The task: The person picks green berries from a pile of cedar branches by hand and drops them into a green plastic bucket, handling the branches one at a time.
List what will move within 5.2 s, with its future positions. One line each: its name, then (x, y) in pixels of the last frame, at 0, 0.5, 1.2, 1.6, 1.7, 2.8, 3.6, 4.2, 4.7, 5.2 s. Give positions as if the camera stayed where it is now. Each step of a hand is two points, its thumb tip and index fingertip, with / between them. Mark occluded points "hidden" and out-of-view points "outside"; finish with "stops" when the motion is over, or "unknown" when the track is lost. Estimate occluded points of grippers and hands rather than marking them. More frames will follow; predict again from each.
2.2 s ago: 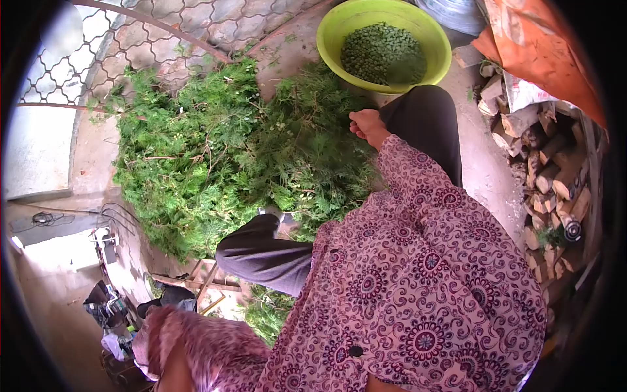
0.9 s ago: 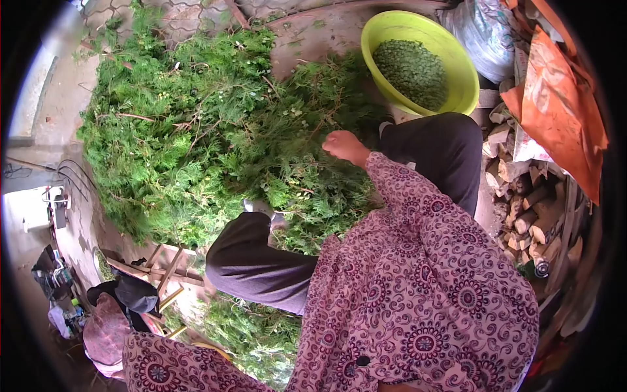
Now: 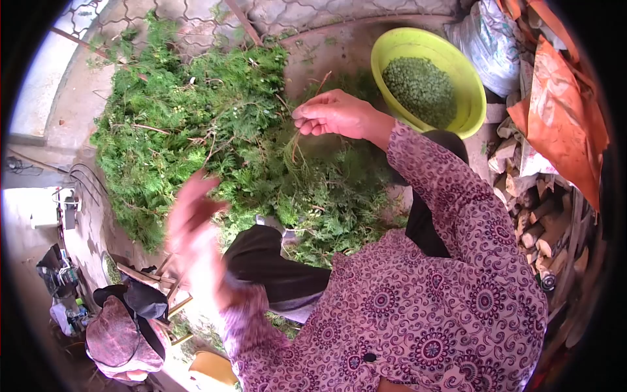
leafy cedar branch: (299, 145) (249, 103) (249, 124) (271, 119) (275, 122) (296, 123) (287, 122) (291, 122) (279, 117) (282, 117)
left hand: (219, 216)/(203, 179) (262, 123)/(265, 122) (241, 114)/(256, 116) (245, 112)/(270, 118) (245, 116)/(261, 127) (298, 133)/(304, 129) (289, 134)/(290, 141) (298, 138)/(298, 147) (285, 128)/(284, 123) (289, 137)/(287, 125)
right hand: (303, 111)/(296, 117) (284, 86)/(271, 81) (286, 151)/(267, 117) (296, 116)/(289, 109) (302, 118)/(293, 115) (309, 127)/(297, 118) (298, 105)/(298, 107) (301, 126)/(303, 124) (301, 89)/(301, 93) (304, 139)/(307, 135)

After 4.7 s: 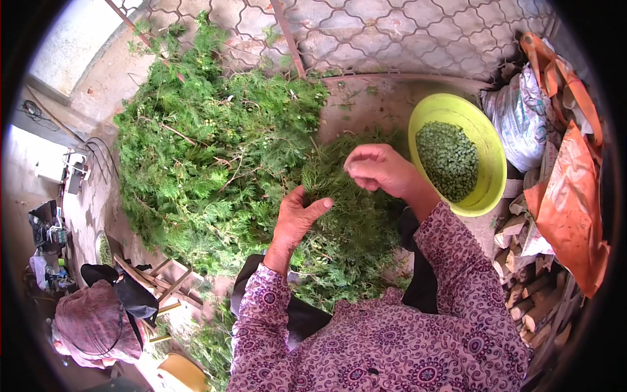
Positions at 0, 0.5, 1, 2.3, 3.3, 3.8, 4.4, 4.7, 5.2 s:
leafy cedar branch: (323, 186) (325, 186) (325, 183) (308, 182) (321, 183) (306, 177) (300, 179) (300, 181) (320, 202)
left hand: (325, 195)/(324, 188) (326, 203)/(328, 191) (330, 209)/(332, 202) (314, 196)/(311, 194) (328, 204)/(323, 196) (315, 193)/(312, 189) (302, 193)/(288, 193) (304, 197)/(292, 192) (332, 230)/(329, 199)
right hand: (352, 165)/(349, 167) (340, 209)/(343, 203) (336, 207)/(339, 197) (357, 178)/(355, 182) (350, 202)/(347, 191) (363, 173)/(364, 168) (348, 164)/(355, 167) (336, 176)/(346, 170) (335, 188)/(335, 182)

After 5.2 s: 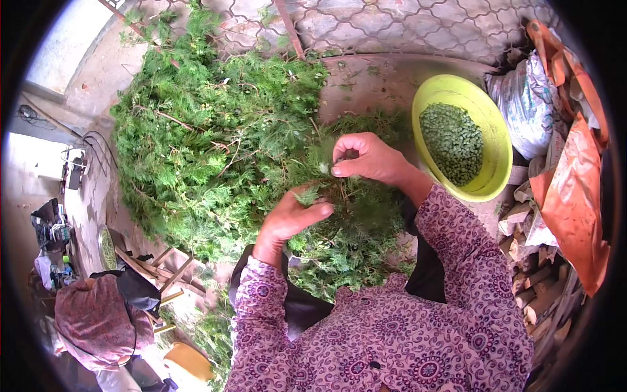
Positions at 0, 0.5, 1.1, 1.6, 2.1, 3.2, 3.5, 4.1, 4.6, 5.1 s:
leafy cedar branch: (321, 186) (315, 179) (318, 182) (312, 178) (315, 176) (274, 176) (269, 174) (167, 237) (235, 355) hidden
left hand: (334, 216)/(331, 183) (329, 179)/(330, 175) (328, 180)/(326, 175) (320, 178)/(322, 181) (328, 180)/(332, 182) (242, 160)/(254, 152) (244, 166)/(258, 161) (163, 253)/(167, 244) (242, 371)/(229, 373) (226, 259)/(207, 249)
right hand: (337, 171)/(337, 164) (323, 172)/(325, 171) (324, 160)/(326, 158) (320, 168)/(322, 165) (330, 157)/(334, 151) (342, 210)/(342, 202) (292, 217)/(297, 218) (371, 241)/(375, 241) (366, 228)/(371, 212) (372, 239)/(370, 233)

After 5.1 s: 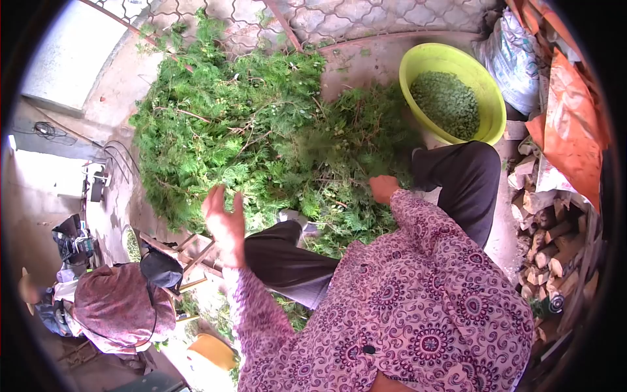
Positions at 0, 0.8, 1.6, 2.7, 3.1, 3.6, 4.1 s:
thin sparse cedar twig: hidden (340, 187) (317, 148) (308, 151) (307, 156) (304, 157) (308, 147)
cluster of green berries: hidden hidden (320, 130) (337, 149) (346, 159) (343, 163) (342, 153)
left hand: (239, 196)/(222, 187) (274, 159)/(265, 153) (324, 140)/(330, 136) (330, 154)/(333, 158) (330, 163)/(336, 164) (327, 164)/(331, 168) (329, 158)/(331, 165)
right hand: (377, 191)/(375, 187) (349, 184)/(358, 182) (337, 181)/(341, 183) (339, 148)/(336, 145) (352, 151)/(339, 156) (353, 157)/(338, 164) (349, 147)/(338, 148)

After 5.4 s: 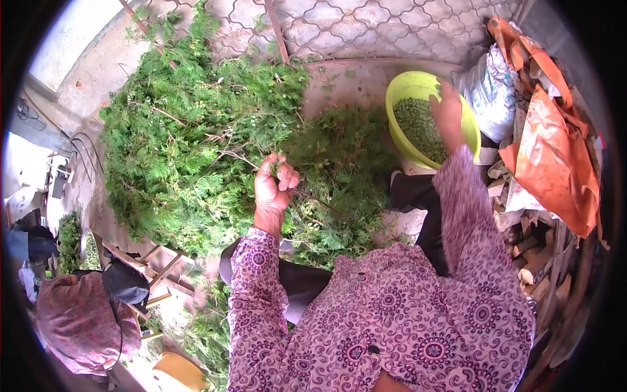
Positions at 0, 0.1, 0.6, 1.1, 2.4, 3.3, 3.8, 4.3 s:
cedar branch with thick brown stem: hidden hidden hidden (314, 211) (321, 147) (329, 144) (317, 150) (308, 158)
left hand: (272, 154)/(279, 160) (261, 157)/(266, 160) (173, 300)/(176, 305) (209, 252)/(191, 239) (297, 181)/(286, 162) (329, 145)/(330, 146) (335, 145)/(336, 149) (290, 126)/(296, 130)
right hand: (433, 95)/(440, 80) (441, 110)/(451, 94) (376, 185)/(376, 176) (327, 221)/(328, 211) (346, 151)/(341, 152) (349, 125)/(339, 121) (342, 143)/(337, 139) (348, 122)/(345, 120)

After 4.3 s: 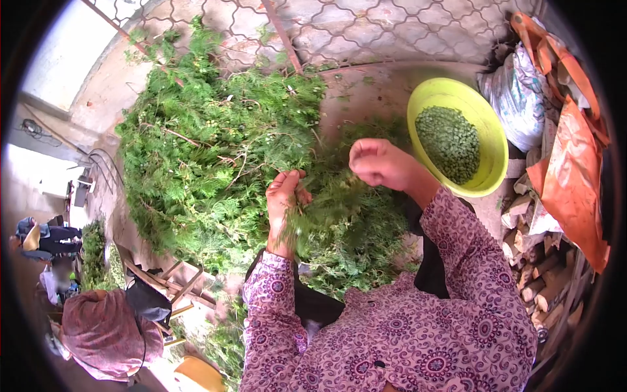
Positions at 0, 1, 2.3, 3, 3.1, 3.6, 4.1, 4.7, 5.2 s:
cedar branch with thick brown stem: (315, 206) (322, 197) (330, 200) (331, 205) (328, 201) (309, 193) (316, 203) (324, 197) (294, 187)
left hand: (296, 171)/(303, 174) (322, 187)/(317, 175) (327, 187)/(320, 184) (331, 197)/(333, 196) (311, 194)/(318, 190) (282, 182)/(291, 185) (291, 169)/(292, 176) (325, 176)/(325, 178) (250, 165)/(260, 175)
right hand: (358, 169)/(354, 167) (335, 173)/(343, 180) (341, 170)/(338, 174) (360, 188)/(352, 195) (383, 170)/(373, 177) (390, 126)/(387, 130) (368, 152)/(370, 140) (344, 174)/(351, 171) (440, 101)/(445, 92)

